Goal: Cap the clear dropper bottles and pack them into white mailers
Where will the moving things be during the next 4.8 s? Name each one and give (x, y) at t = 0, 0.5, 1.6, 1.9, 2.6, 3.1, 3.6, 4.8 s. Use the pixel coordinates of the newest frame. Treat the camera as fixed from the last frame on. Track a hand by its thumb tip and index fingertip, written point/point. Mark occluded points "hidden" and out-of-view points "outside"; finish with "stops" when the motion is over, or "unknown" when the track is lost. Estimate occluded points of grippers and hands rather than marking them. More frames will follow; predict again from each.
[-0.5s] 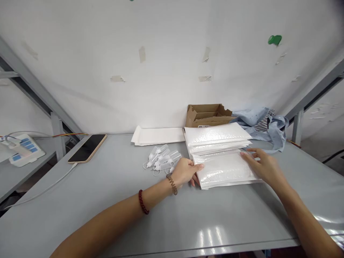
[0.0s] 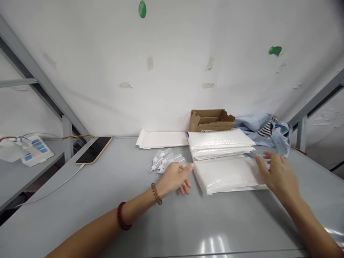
white bubble mailer: (163, 138) (164, 139) (195, 168) (208, 183) (211, 178) (212, 178) (209, 186) (208, 186)
clear dropper bottle: hidden hidden hidden hidden hidden (147, 154) (147, 154) (158, 185)
left hand: (196, 164)/(190, 175) (141, 139)/(139, 137) (155, 162)/(153, 165) (175, 192)/(180, 186) (153, 168)/(151, 170) (150, 171)/(148, 175) (167, 189)/(167, 206) (167, 189)/(170, 188)
right hand: (255, 156)/(259, 156) (182, 172)/(179, 172) (185, 179)/(189, 152) (192, 190)/(182, 161) (196, 181)/(185, 164) (195, 182)/(184, 163) (192, 194)/(176, 174) (191, 191)/(178, 172)

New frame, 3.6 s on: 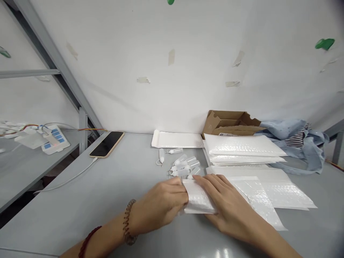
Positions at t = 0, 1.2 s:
clear dropper bottle: (162, 155) (175, 191)
left hand: (185, 197)/(184, 216) (184, 196)/(186, 194)

